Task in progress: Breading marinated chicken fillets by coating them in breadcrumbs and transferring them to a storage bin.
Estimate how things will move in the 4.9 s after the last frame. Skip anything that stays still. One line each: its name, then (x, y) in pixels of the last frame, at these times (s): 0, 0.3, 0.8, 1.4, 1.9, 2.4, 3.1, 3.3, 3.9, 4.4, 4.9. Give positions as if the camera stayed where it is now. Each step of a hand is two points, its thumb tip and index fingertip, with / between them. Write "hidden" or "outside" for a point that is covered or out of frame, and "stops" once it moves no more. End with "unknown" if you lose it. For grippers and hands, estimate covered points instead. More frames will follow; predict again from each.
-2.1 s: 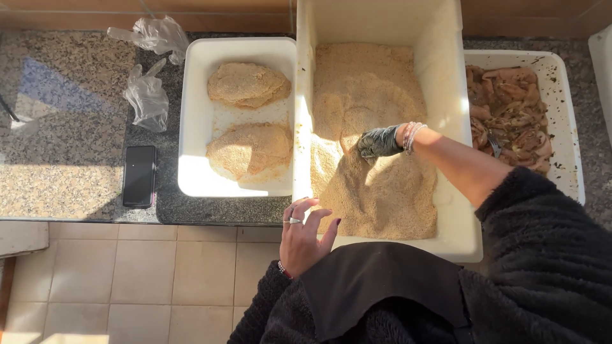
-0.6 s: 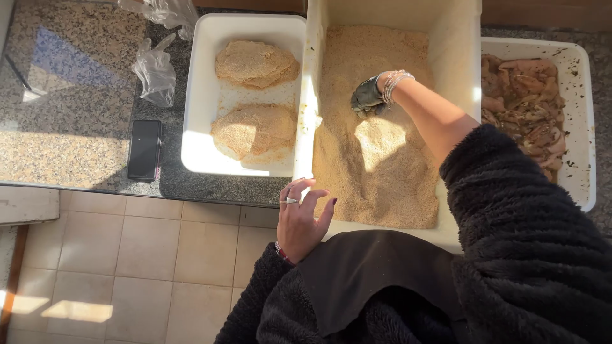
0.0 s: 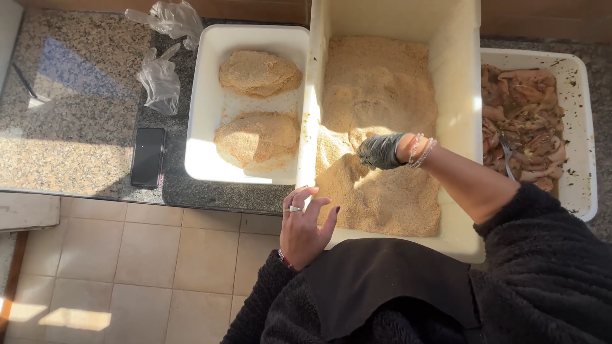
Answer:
large breaded chicken fillet: hidden hidden hidden hidden hidden (369, 115) (369, 158) (369, 158) hidden hidden hidden
right hand: (366, 162)/(363, 160) (355, 149)/(353, 146) (352, 110)/(356, 108) (374, 181)/(374, 180) (354, 128)/(357, 123) (370, 120)/(366, 101) (383, 212)/(399, 171) (381, 215)/(389, 186) (360, 170)/(366, 164) (350, 144)/(348, 141) (362, 131)/(366, 130)

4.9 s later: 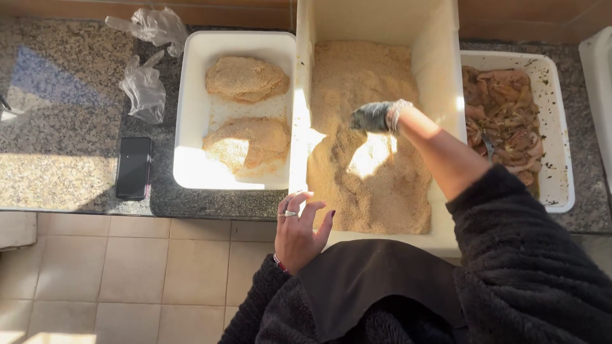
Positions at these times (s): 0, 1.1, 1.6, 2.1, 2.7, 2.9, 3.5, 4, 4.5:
large breaded chicken fillet: hidden (357, 174) (365, 132) (264, 77) (253, 70) stops
small chicken fillet: hidden hidden hidden hidden hidden hidden hidden (519, 101) (502, 102)
metal fork: (489, 146) (489, 146) (489, 146) (489, 146) (489, 146) (489, 146) (485, 173) (581, 133) (557, 122)
left hand: (329, 212)/(320, 204) (332, 224)/(324, 211) (333, 231)/(326, 217) (341, 239)/(335, 224) (338, 244)/(329, 226) (330, 238)/(322, 221) (336, 228)/(327, 213) (341, 219)/(331, 208) (346, 225)/(336, 213)
right hand: (355, 136)/(358, 136) (365, 174)/(361, 164) (371, 103)/(378, 92) (266, 51)/(268, 46) (275, 108)/(274, 103) (308, 133)/(317, 131) (472, 197)/(488, 173) (577, 143)/(571, 141) (546, 139)/(547, 132)

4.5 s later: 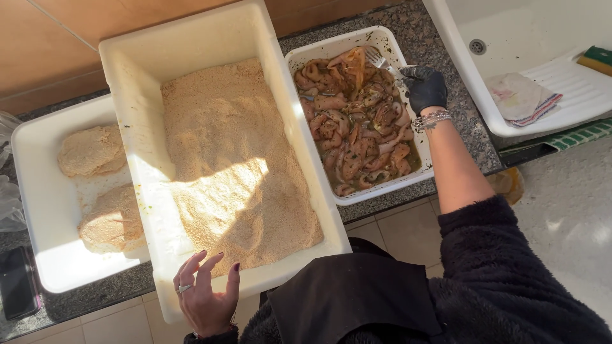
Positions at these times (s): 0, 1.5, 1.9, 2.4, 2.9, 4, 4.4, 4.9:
small chicken fillet: (351, 65) (365, 66) (361, 61) (248, 102) (215, 183) (234, 167) stops
metal fork: (389, 67) hidden (399, 62) (258, 106) (208, 214) (205, 178) (358, 133) (248, 198)
left hand: (236, 265)/(219, 259) (210, 280)/(193, 272) (215, 282)/(196, 274) (213, 279)/(191, 270) (212, 275)/(190, 266) (213, 275)/(194, 266) (214, 280)/(195, 266) (209, 282)/(191, 269)
right hand: (405, 80)/(403, 73) (403, 74)/(404, 84) (420, 69)/(421, 60) (316, 93)/(312, 85) (288, 184)/(283, 181) (285, 142)/(278, 142) (390, 132)/(394, 130) (266, 223)/(260, 154)

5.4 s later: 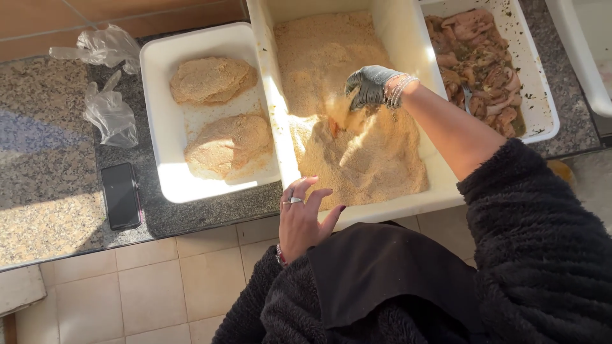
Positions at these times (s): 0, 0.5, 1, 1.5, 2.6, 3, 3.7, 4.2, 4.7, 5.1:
small chicken fillet: (337, 118) hidden hidden hidden (339, 104) (353, 102) hidden hidden hidden hidden
right hand: (348, 87)/(343, 89) (338, 128)/(337, 125) (339, 97)/(333, 91) (340, 145)/(345, 141) (354, 115)/(351, 96) (368, 188)/(374, 150) (347, 92)/(345, 93) (349, 133)/(349, 134) (321, 103)/(322, 101) (348, 97)/(355, 102)

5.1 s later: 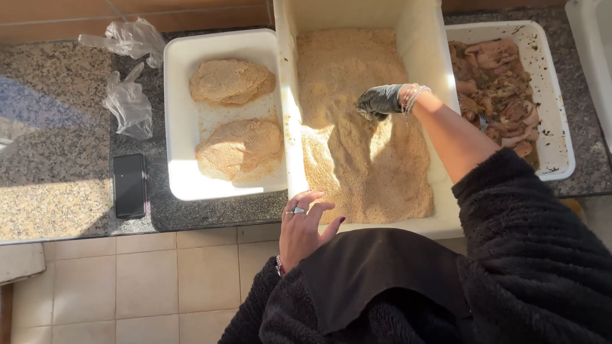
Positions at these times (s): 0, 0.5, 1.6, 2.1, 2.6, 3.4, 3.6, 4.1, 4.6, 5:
right hand: (363, 116)/(368, 122) (357, 154)/(359, 150) (367, 133)/(360, 123) (370, 143)/(371, 100) (364, 88)/(358, 98) (335, 136)/(340, 139) (331, 125)/(331, 123) (364, 142)/(363, 145) (331, 144)/(333, 142) (348, 101)/(355, 96)

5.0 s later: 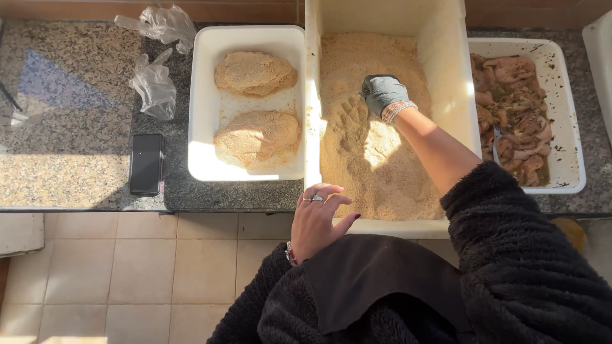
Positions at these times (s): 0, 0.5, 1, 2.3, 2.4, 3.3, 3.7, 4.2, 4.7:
small chicken fillet: hidden (362, 115) (380, 127) (252, 144) (250, 135) stops
metal fork: (496, 143) (496, 143) (496, 143) (496, 143) (496, 143) (496, 143) (490, 141) (545, 88) (495, 92)
left hand: (356, 215)/(346, 202) (357, 216)/(348, 204) (355, 222)/(346, 209) (358, 228)/(351, 205) (360, 224)/(354, 203) (351, 221)/(345, 210) (352, 214)/(345, 205) (354, 202)/(347, 196) (356, 199)/(348, 193)
right hand: (357, 96)/(365, 92) (360, 114)/(365, 105) (385, 112)/(384, 97) (273, 142)/(277, 140) (269, 148)/(273, 143) (459, 140)/(465, 142) (489, 160)/(509, 140) outside/(605, 114) (511, 89)/(510, 102)

